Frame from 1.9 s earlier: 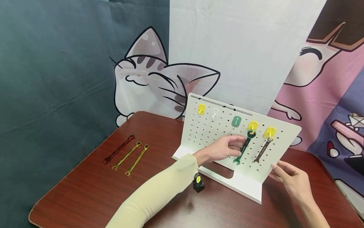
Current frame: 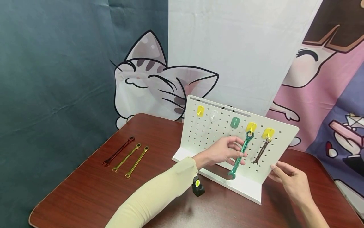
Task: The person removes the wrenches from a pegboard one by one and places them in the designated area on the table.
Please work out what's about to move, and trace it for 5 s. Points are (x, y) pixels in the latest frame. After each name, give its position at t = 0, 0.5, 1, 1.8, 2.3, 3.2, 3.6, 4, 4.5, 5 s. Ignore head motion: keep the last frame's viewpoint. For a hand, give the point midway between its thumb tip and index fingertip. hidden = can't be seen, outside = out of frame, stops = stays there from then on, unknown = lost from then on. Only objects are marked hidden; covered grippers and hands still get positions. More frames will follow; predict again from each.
green combination wrench: (242, 153) (242, 154) (241, 153) (242, 153) (236, 152) (226, 158) (220, 159) (214, 161) (207, 162) (200, 162)
left hand: (246, 152) (246, 153) (246, 151) (246, 150) (240, 150) (230, 154) (226, 156) (219, 158) (212, 160) (205, 160)

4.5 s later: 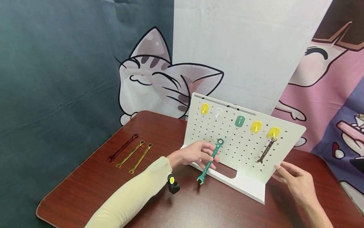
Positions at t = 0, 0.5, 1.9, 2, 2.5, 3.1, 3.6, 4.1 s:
green combination wrench: (211, 160) (203, 161) (191, 158) (190, 157) (186, 157) (182, 157) (178, 158) (174, 158)
left hand: (216, 158) (209, 158) (195, 154) (194, 154) (189, 153) (185, 153) (182, 154) (178, 154)

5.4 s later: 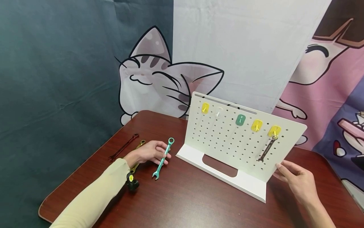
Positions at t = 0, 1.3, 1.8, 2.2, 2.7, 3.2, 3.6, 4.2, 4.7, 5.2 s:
green combination wrench: (164, 158) (153, 158) (152, 158) (151, 159) (150, 158) (149, 158) (149, 159) (152, 162) stops
left hand: (167, 154) (156, 154) (155, 156) (154, 155) (152, 155) (152, 156) (151, 156) (149, 155) (151, 149) (166, 144)

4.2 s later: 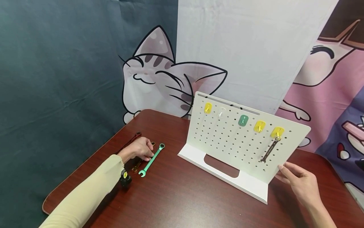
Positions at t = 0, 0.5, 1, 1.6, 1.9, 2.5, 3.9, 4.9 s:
left hand: (151, 154) (153, 148) (168, 143) (187, 141) (194, 141) (207, 143) (235, 148) (249, 150)

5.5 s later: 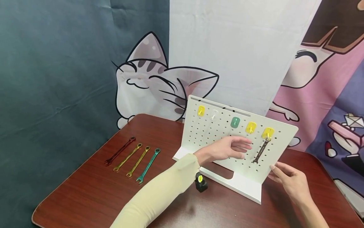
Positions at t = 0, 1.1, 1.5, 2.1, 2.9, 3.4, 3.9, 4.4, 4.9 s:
silver combination wrench: (261, 150) (261, 150) (261, 151) (262, 154) (261, 156) (262, 157) (267, 155) (265, 154) (257, 154)
left hand: (250, 150) (263, 150) (265, 151) (266, 153) (266, 154) (268, 155) (272, 153) (271, 152) (264, 151)

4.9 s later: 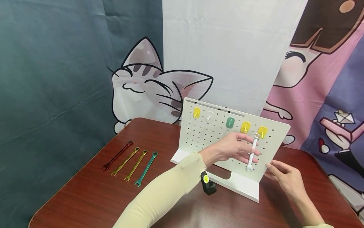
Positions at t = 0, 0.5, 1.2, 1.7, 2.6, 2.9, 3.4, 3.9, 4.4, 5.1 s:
silver combination wrench: (253, 153) (246, 154) (240, 156) (237, 158) (226, 161) (221, 161) (216, 161) (213, 161) (209, 164) (203, 165)
left hand: (259, 149) (252, 150) (246, 152) (243, 154) (230, 157) (226, 157) (221, 157) (217, 158) (213, 160) (207, 161)

